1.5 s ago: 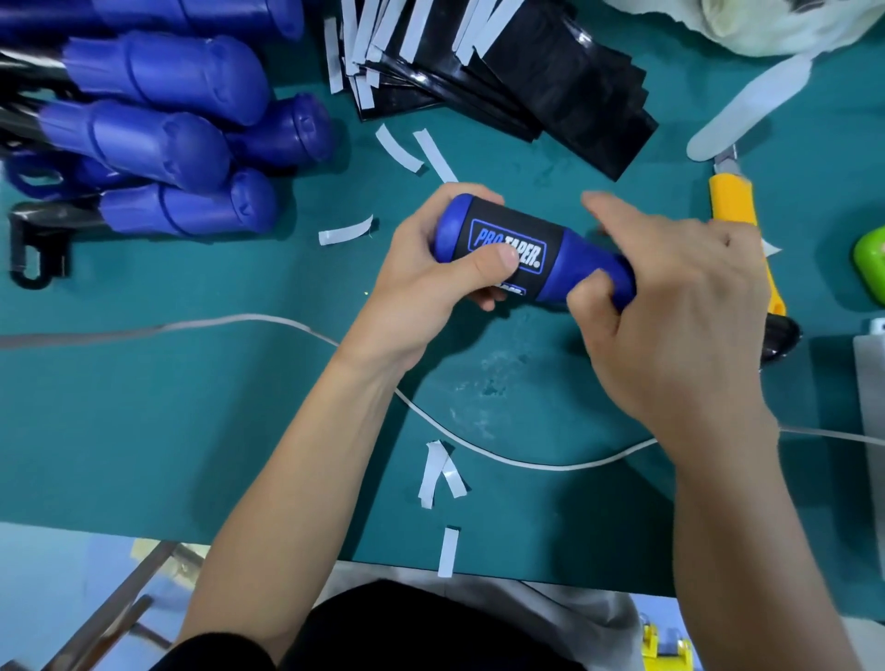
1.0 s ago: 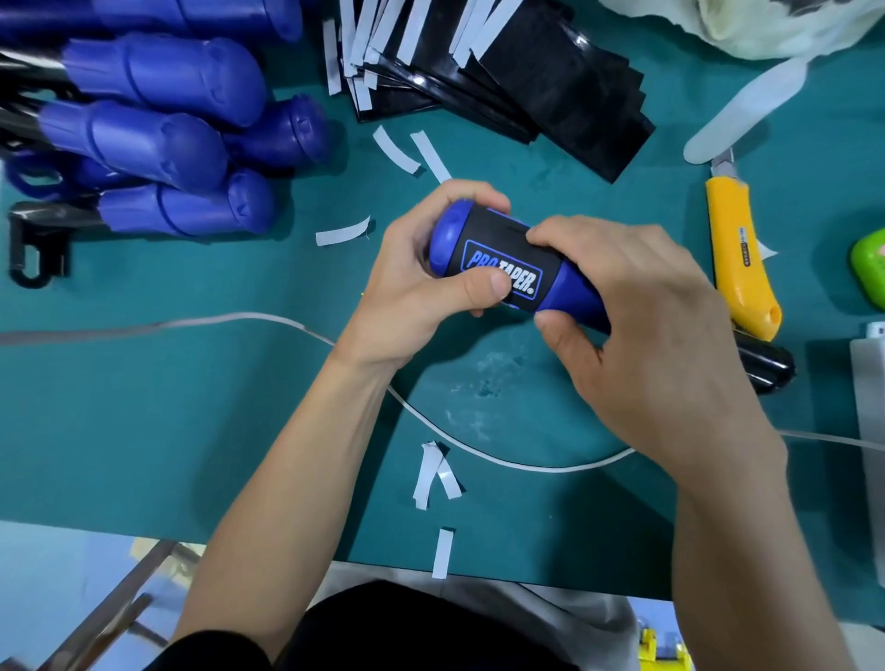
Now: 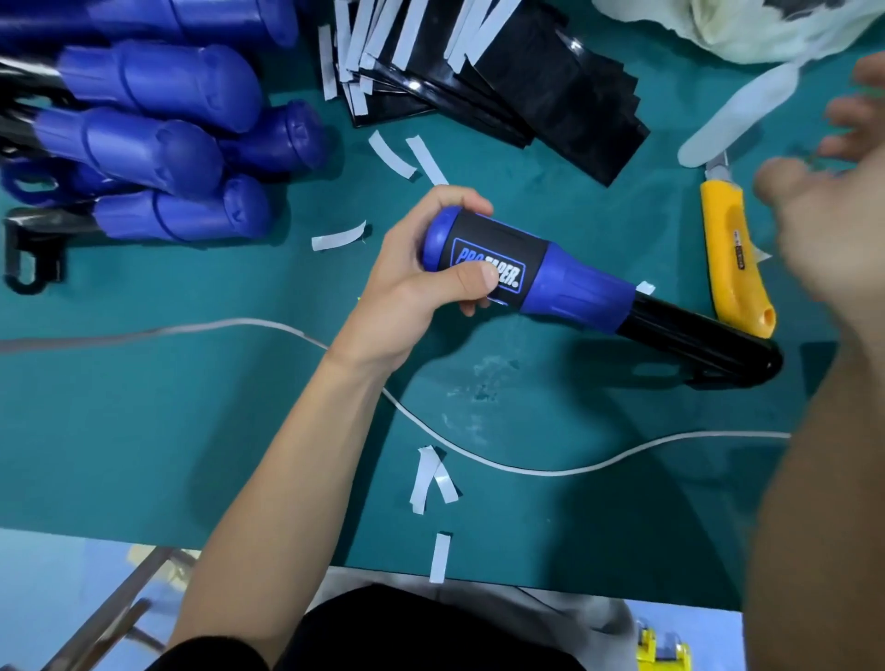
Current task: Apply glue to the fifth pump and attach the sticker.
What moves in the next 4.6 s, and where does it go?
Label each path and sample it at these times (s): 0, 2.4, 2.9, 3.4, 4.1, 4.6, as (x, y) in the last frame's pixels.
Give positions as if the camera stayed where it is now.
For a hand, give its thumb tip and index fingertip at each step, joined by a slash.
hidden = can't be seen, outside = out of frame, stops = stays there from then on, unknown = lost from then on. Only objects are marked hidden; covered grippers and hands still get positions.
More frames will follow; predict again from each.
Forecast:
blue and black pump with ProTaper label: (595, 295) (576, 312) (584, 244) (583, 249) (596, 254) (596, 259)
translucent white glue bottle: (737, 115) hidden (760, 228) (653, 229) (634, 363) (612, 397)
left hand: (500, 271)/(487, 220) (504, 299)/(500, 227) (495, 279)/(469, 218) (490, 290)/(496, 234) (444, 276)/(473, 312) (454, 257)/(465, 298)

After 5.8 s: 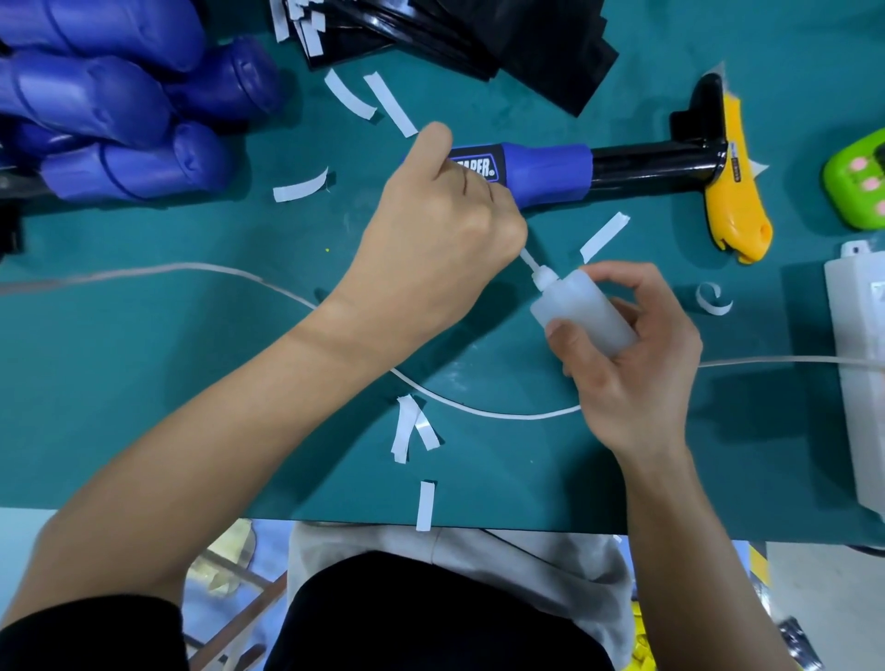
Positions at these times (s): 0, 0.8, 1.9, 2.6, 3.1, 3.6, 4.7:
blue and black pump with ProTaper label: (564, 173) (564, 173) (565, 173) (566, 172) (567, 181) (557, 179) outside
translucent white glue bottle: (581, 313) (567, 314) (636, 288) (678, 160) (652, 52) stops
left hand: (426, 203)/(443, 246) (437, 180)/(471, 161) (453, 190)/(472, 138) (462, 200)/(472, 153) (458, 211)/(468, 161) (484, 221)/(469, 141) (745, 325)/(789, 150)
right hand: (562, 316)/(585, 284) (544, 315)/(568, 280) (609, 294)/(623, 261) (641, 174)/(689, 131) (730, 71)/(772, 36) (510, 210)/(538, 152) outside

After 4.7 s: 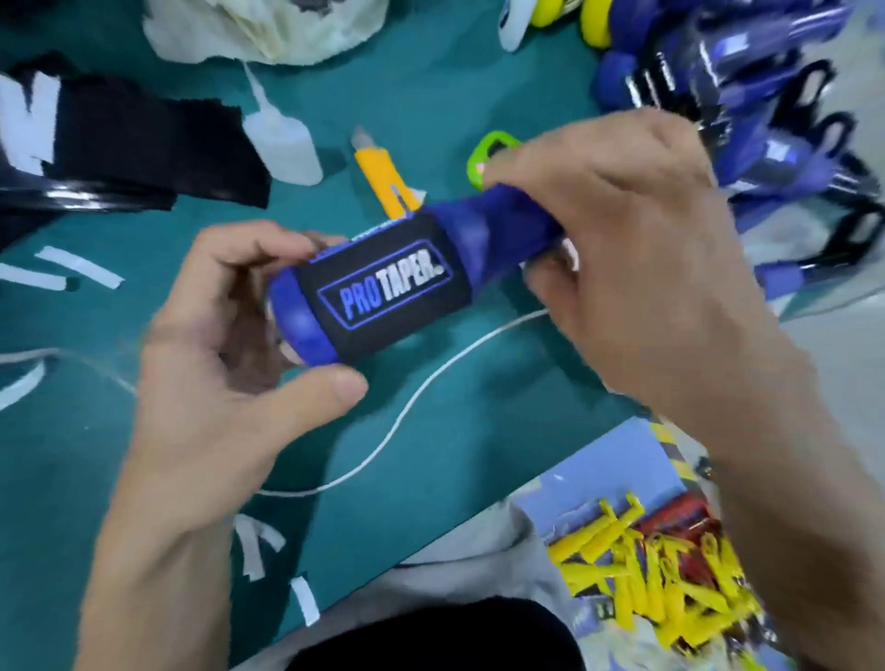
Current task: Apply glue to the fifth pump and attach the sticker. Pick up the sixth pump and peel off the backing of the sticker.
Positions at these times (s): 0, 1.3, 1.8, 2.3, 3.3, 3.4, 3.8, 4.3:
blue and black pump with ProTaper label: (519, 226) (791, 83) (756, 111) (756, 111) (756, 111) (756, 111) hidden hidden
blue pump with ProTaper label: hidden (814, 188) hidden hidden (699, 250) hidden hidden hidden
left hand: (360, 381)/(308, 261) (708, 105)/(720, 61) unknown
right hand: (564, 251)/(514, 195) (841, 103)/(836, 40) unknown

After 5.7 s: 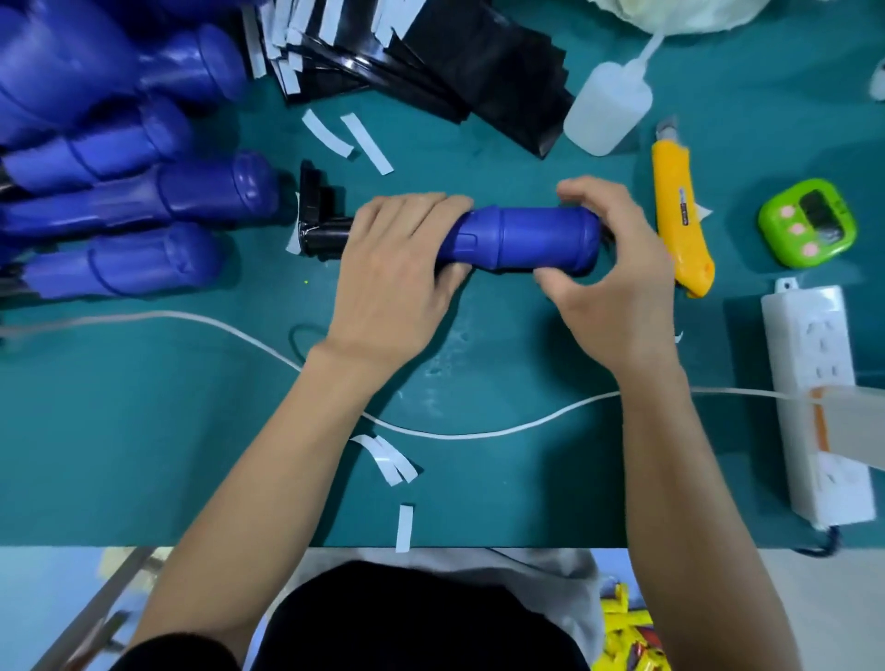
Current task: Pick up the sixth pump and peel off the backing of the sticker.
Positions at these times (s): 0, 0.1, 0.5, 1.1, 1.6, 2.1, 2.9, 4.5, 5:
translucent white glue bottle: (608, 107) (608, 107) (608, 107) (610, 103) (691, 166) (697, 159) (768, 184) (654, 261) (654, 260)
plain blue and black pump: (456, 238) (454, 239) (464, 227) (459, 212) (459, 228) (459, 238) (457, 238) (429, 240) (429, 238)
left hand: (454, 255)/(453, 203) (455, 252)/(447, 210) (480, 246)/(457, 186) (471, 242)/(457, 181) (478, 241)/(461, 206) (473, 258)/(456, 213) (435, 231)/(469, 201) (484, 257)/(446, 200) (484, 256)/(446, 198)
right hand: (547, 270)/(563, 194) (547, 275)/(559, 192) (598, 211)/(562, 221) (606, 131)/(634, 73) (658, 196)/(715, 165) (666, 188)/(708, 166) (731, 183)/(720, 166) (580, 228)/(613, 213) unknown

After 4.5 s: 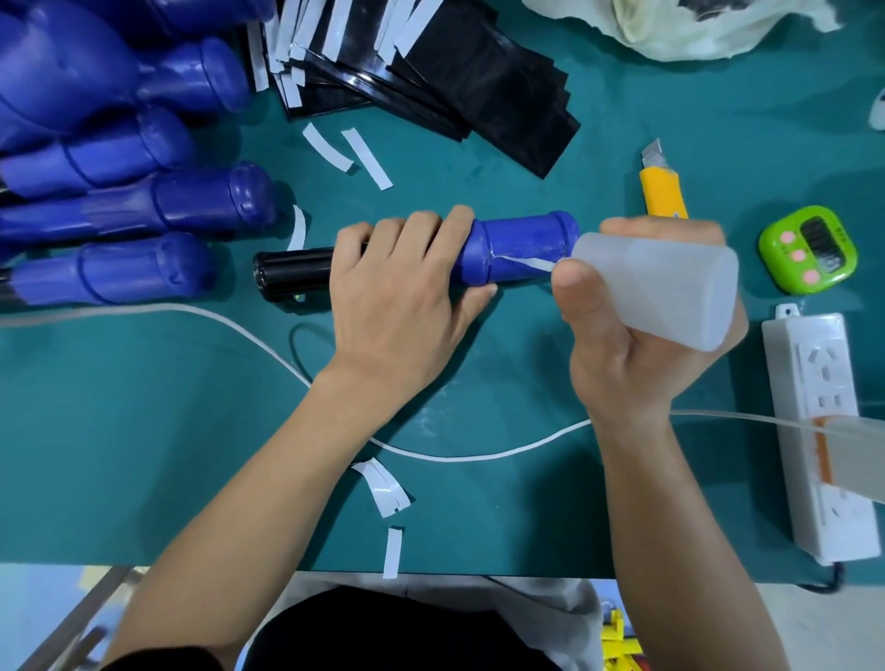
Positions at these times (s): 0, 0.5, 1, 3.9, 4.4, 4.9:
translucent white glue bottle: (654, 286) (656, 285) (658, 284) hidden hidden (659, 74)

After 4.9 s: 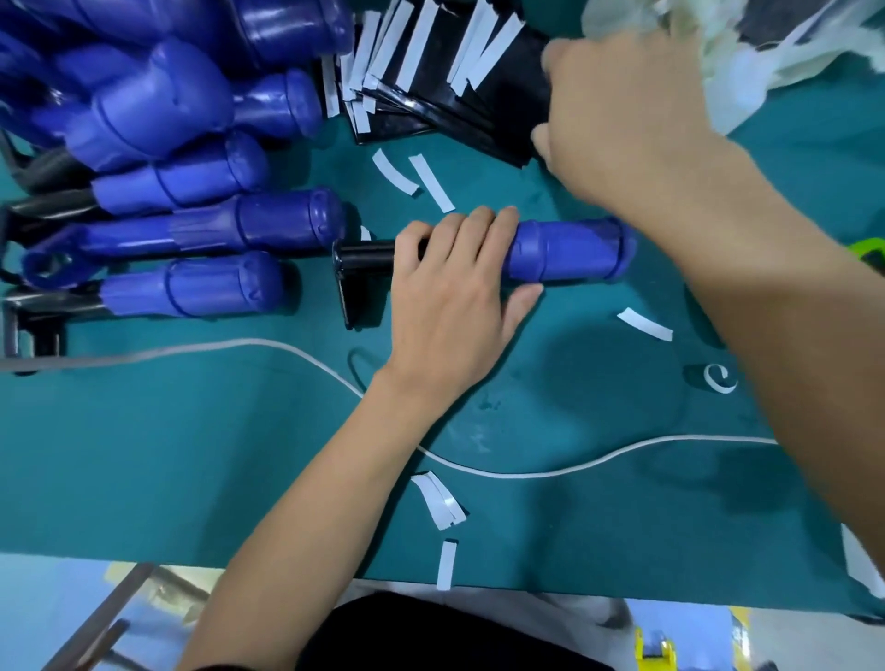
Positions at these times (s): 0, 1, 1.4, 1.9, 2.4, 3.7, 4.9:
black sticker with white backing strip: hidden (654, 153) (571, 372) (558, 387) (567, 396) (555, 413) (566, 414)

